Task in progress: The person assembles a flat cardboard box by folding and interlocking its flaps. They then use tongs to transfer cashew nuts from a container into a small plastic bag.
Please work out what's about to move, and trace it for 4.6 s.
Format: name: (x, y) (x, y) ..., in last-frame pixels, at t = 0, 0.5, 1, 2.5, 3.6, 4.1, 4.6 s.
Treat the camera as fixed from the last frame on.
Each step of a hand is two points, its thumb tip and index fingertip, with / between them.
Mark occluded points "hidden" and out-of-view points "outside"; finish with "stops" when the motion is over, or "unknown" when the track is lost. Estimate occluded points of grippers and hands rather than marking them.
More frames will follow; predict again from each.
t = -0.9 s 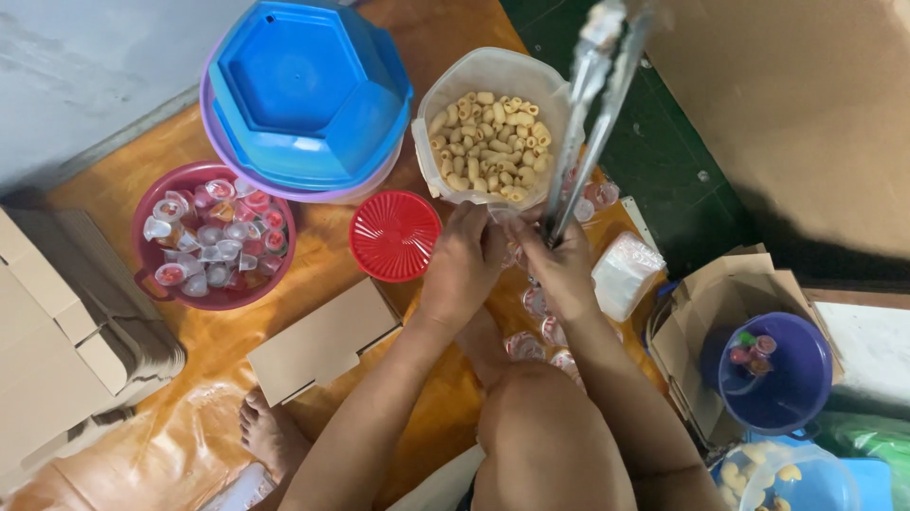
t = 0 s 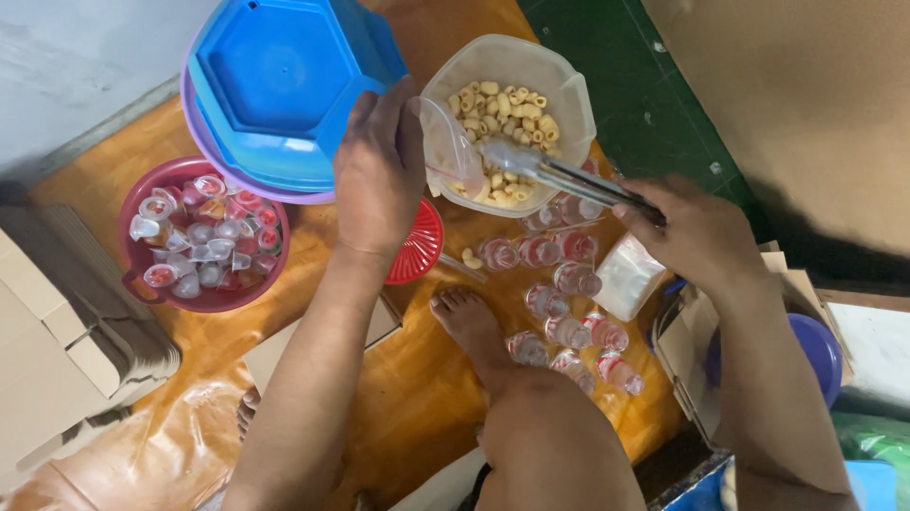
metal tongs: (572, 180) (564, 158) (565, 153) (584, 141) (567, 175) (550, 164) (606, 204)
small clear plastic bag: (449, 148) (448, 146) (438, 140) (465, 145) (450, 142) (456, 135) (468, 134)
left hand: (408, 109)/(411, 83) (409, 109)/(410, 90) (402, 109)/(391, 95) (428, 112)/(421, 122) (407, 133)/(408, 127) (412, 122)/(414, 122) (437, 119)/(439, 126)
right hand: (623, 211)/(624, 180) (605, 190)/(614, 154) (605, 185)/(620, 159) (645, 221)/(648, 194) (602, 212)/(612, 184) (577, 202)/(583, 170) (672, 272)/(665, 241)

